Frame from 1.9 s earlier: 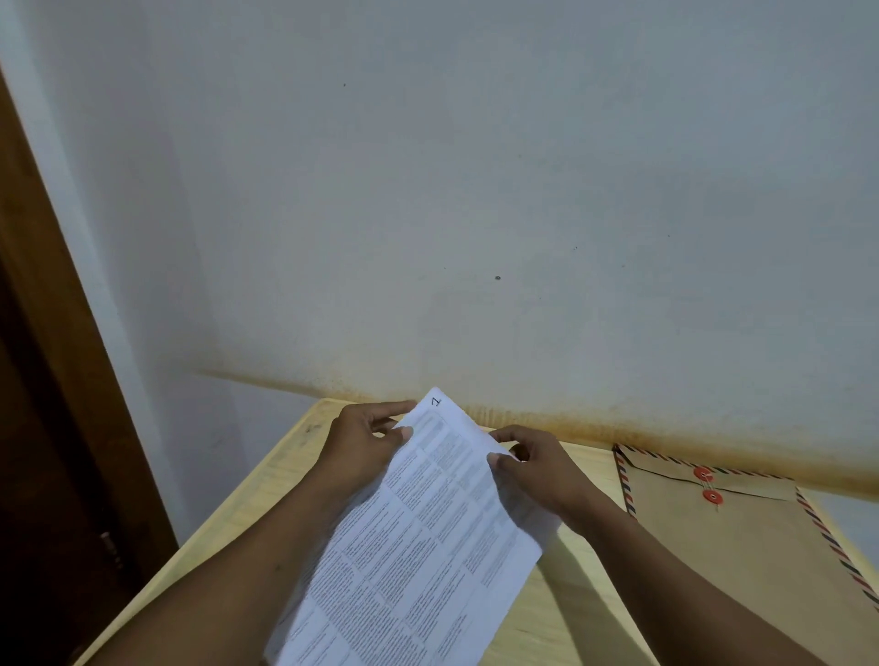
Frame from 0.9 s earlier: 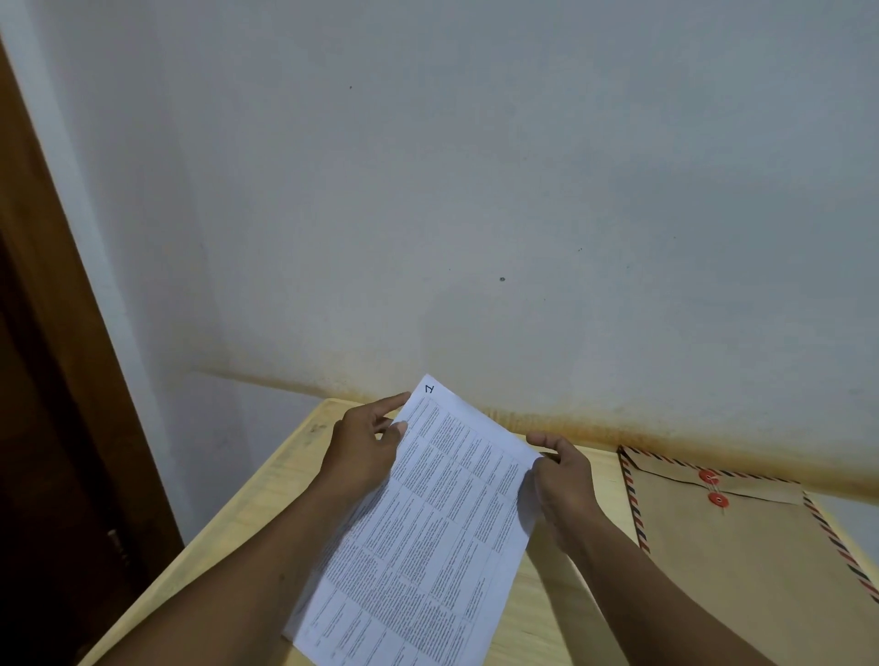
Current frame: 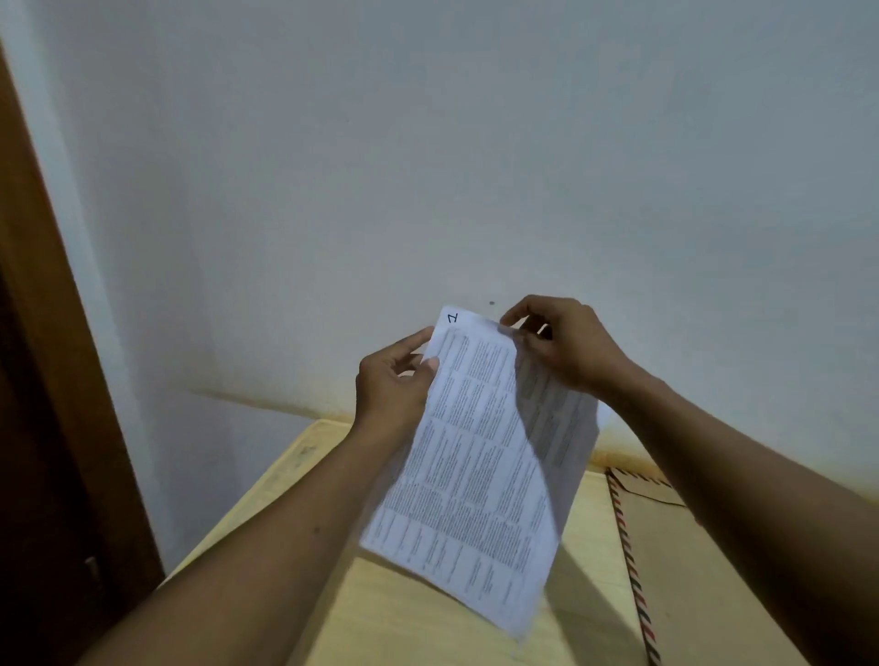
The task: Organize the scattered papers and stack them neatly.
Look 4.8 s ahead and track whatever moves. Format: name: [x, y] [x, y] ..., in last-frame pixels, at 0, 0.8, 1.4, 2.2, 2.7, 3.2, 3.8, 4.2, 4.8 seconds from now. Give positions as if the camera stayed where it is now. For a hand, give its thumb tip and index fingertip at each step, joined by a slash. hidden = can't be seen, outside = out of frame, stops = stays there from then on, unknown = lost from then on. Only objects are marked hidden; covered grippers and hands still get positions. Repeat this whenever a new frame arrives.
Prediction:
stack of white printed papers: [481, 460] [512, 437] [514, 448] [515, 453] [515, 458] [476, 452] [483, 457] [478, 467] [479, 453]
left hand: [431, 358]/[432, 327] [445, 362]/[423, 330] [432, 360]/[421, 331] [437, 361]/[426, 335] [440, 359]/[430, 335] [404, 347]/[398, 326] [413, 358]/[408, 329] stops
right hand: [514, 330]/[503, 328] [513, 327]/[488, 313] [509, 327]/[482, 320] [512, 325]/[487, 318] [501, 321]/[477, 317] [552, 329]/[537, 312] [572, 354]/[570, 314] [570, 360]/[562, 323] [580, 365]/[567, 325]

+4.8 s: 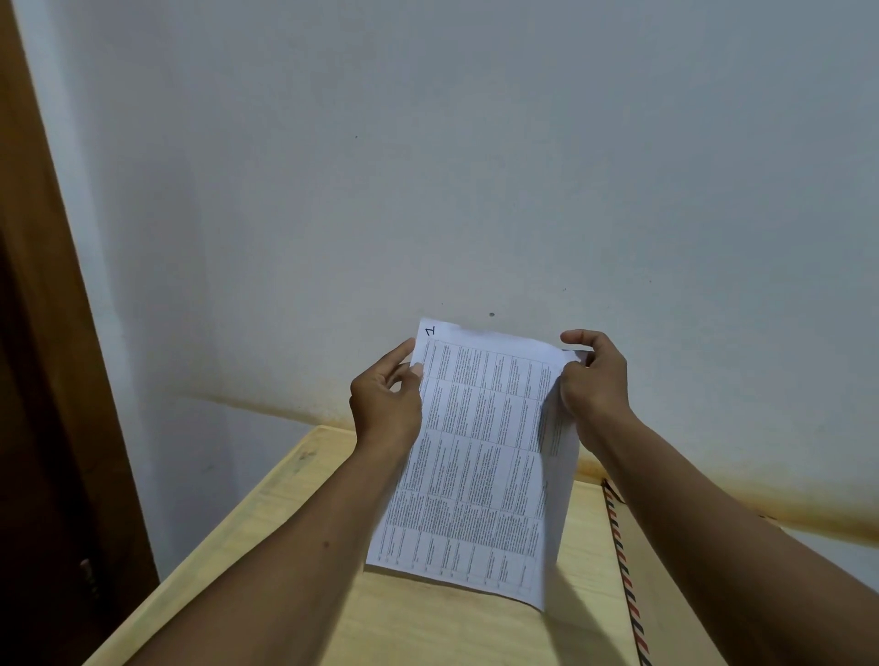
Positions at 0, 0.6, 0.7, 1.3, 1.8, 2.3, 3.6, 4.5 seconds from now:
stack of white printed papers: [478, 460] [463, 483] [465, 486] [498, 473] [516, 468] [517, 467] [477, 444] [451, 568]
left hand: [416, 368]/[412, 340] [425, 352]/[430, 329] [434, 348]/[439, 325] [447, 366]/[449, 337] [442, 376]/[434, 349] [446, 373]/[435, 344] [409, 361]/[401, 337] [443, 436]/[448, 417]
right hand: [578, 376]/[565, 337] [529, 347]/[516, 327] [508, 335]/[495, 328] [505, 322]/[488, 325] [491, 338]/[467, 330] [496, 333]/[469, 329] [582, 361]/[551, 325] [557, 478]/[537, 481]

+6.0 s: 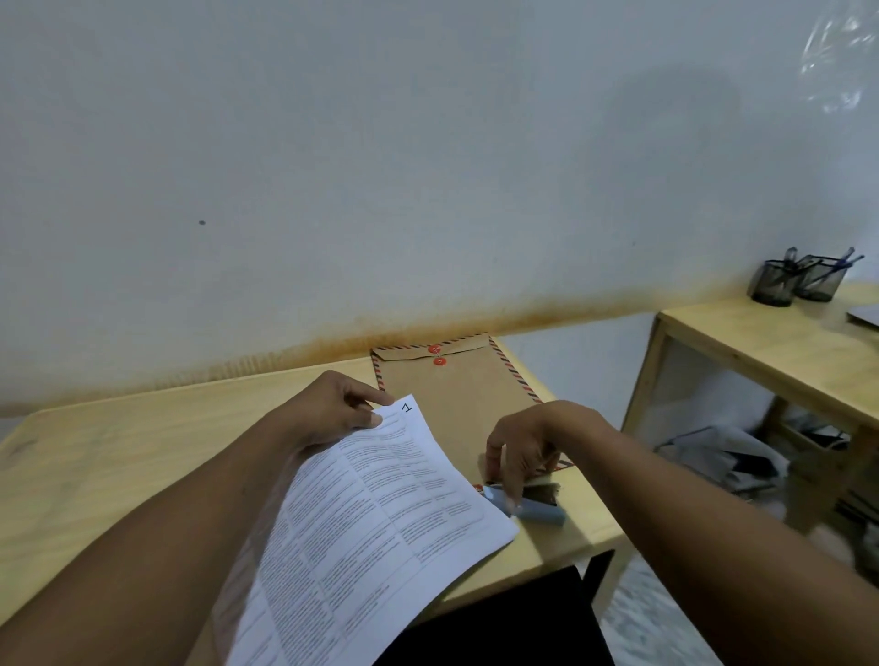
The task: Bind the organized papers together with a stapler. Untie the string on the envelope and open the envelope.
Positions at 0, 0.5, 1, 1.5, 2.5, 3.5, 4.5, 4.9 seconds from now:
stack of white printed papers: [350, 549] [345, 559] [321, 517] [293, 495] [292, 489] [246, 502] [260, 455] [260, 455]
small light blue stapler: [526, 504] [510, 487] [424, 382] [381, 369] [357, 373] [288, 372] [295, 388] [272, 385]
left hand: [378, 421]/[390, 403] [371, 432]/[386, 414] [340, 403]/[351, 383] [309, 401]/[320, 383] [309, 399]/[318, 378] [175, 452]/[173, 431] [291, 389]/[293, 376] [409, 390]/[402, 363]
right hand: [515, 508]/[495, 483] [496, 487]/[502, 476] [434, 365]/[413, 386] [368, 360]/[360, 376] [335, 369]/[342, 373] [294, 376]/[285, 356] [383, 348]/[383, 339] [457, 369]/[462, 377]

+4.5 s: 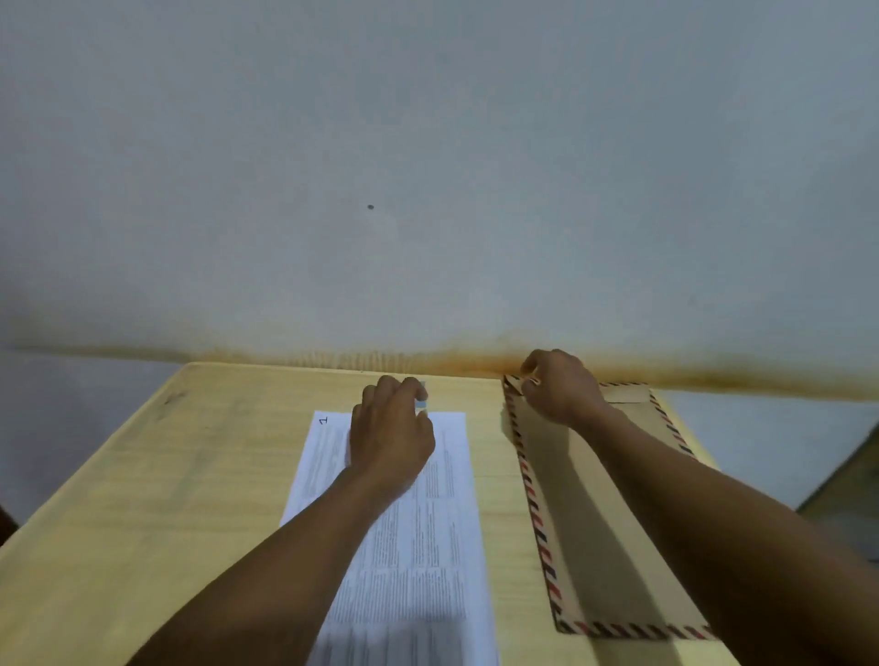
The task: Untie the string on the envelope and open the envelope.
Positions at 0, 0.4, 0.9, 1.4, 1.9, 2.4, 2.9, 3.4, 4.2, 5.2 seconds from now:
small light blue stapler: [418, 404] [395, 394] stops
brown string-tie envelope with striped border: [618, 494] [623, 496] [632, 559] [631, 549] [621, 524] [621, 532] [625, 526] [626, 526] [626, 521] [628, 518]
left hand: [419, 411]/[423, 395] [547, 443]/[541, 404] [530, 479]/[526, 458] [539, 447]/[529, 416] [535, 450]/[532, 430] [536, 450]/[532, 427] [535, 451]/[533, 427] [537, 449]/[534, 424] [536, 449]/[534, 426] [537, 450]/[533, 433]
right hand: [524, 382]/[523, 370] [607, 428]/[609, 438] [580, 452]/[594, 455] [591, 439]/[597, 454] [583, 376]/[574, 384] [592, 417]/[595, 419] [568, 403]/[561, 413] [567, 431]/[571, 428] [554, 380]/[558, 390] [569, 351]/[570, 365]

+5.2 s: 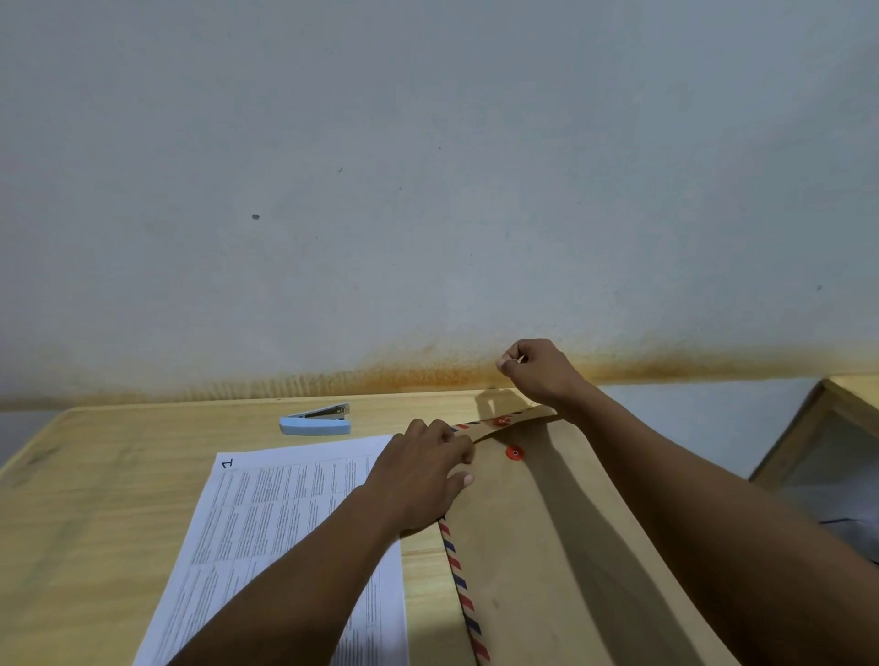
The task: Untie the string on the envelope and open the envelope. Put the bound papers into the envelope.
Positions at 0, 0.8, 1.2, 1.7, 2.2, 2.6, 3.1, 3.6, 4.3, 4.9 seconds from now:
stack of white printed papers: [282, 552] [282, 552] [282, 552] [282, 552] [282, 552] [282, 552] [282, 552] [311, 576] [281, 617] [271, 609]
brown string-tie envelope with striped border: [560, 545] [554, 507] [530, 477] [281, 471] outside outside outside outside outside outside
left hand: [472, 470]/[470, 450] [448, 351]/[468, 349] [438, 327]/[444, 301] [250, 247]/[263, 234] [114, 459]/[86, 390] [103, 533]/[98, 470] [32, 550]/[36, 546] [96, 578]/[53, 510] [103, 574]/[54, 495] [103, 586]/[56, 498]
right hand: [501, 357]/[503, 372] [506, 348]/[498, 350] [508, 274]/[501, 289] [370, 254]/[368, 271] [179, 427]/[166, 439] [149, 472]/[145, 473] [148, 494]/[145, 497] [279, 485]/[293, 462] [333, 457]/[343, 469] [313, 492]/[322, 480]

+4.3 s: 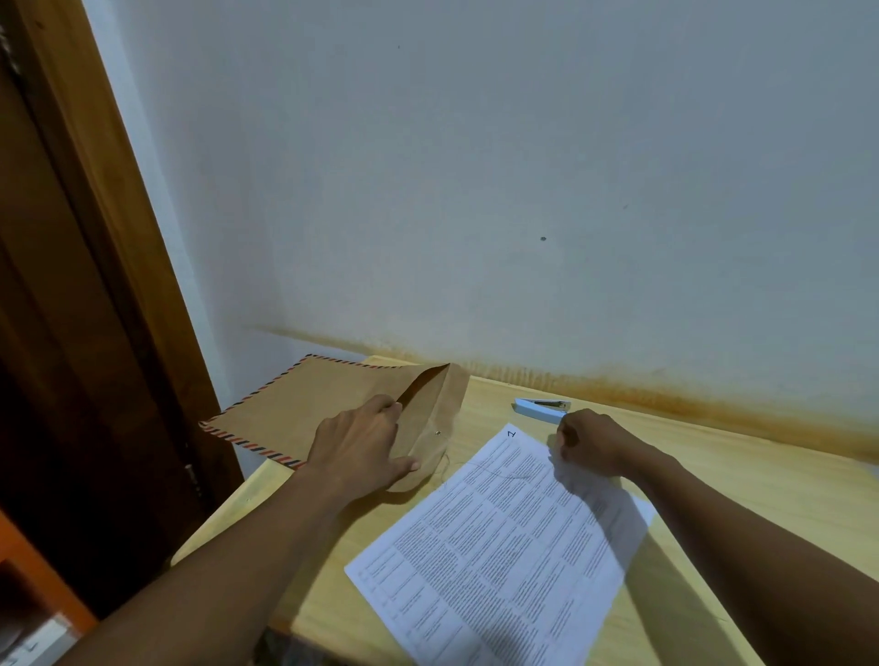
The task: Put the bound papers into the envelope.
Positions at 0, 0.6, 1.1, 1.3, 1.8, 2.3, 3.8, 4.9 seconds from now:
stack of white printed papers: [501, 549] [496, 540] [521, 509] [533, 496] [629, 380] [602, 322] [465, 404] [449, 405]
brown string-tie envelope with striped border: [339, 419] [337, 419] [347, 416] [345, 415] [352, 410] [353, 409] [364, 412] [380, 413]
left hand: [424, 459]/[398, 402] [421, 467]/[397, 404] [430, 457]/[406, 395] [429, 459]/[405, 398] [437, 454]/[406, 396] [446, 454]/[414, 396] [465, 486]/[439, 390] [470, 477]/[438, 391]
right hand: [564, 439]/[573, 451] [544, 461]/[557, 453] [592, 435]/[572, 427] [607, 426]/[577, 408] [697, 291]/[649, 292] [727, 272]/[688, 267] [546, 394]/[526, 386] [495, 387]/[491, 426]

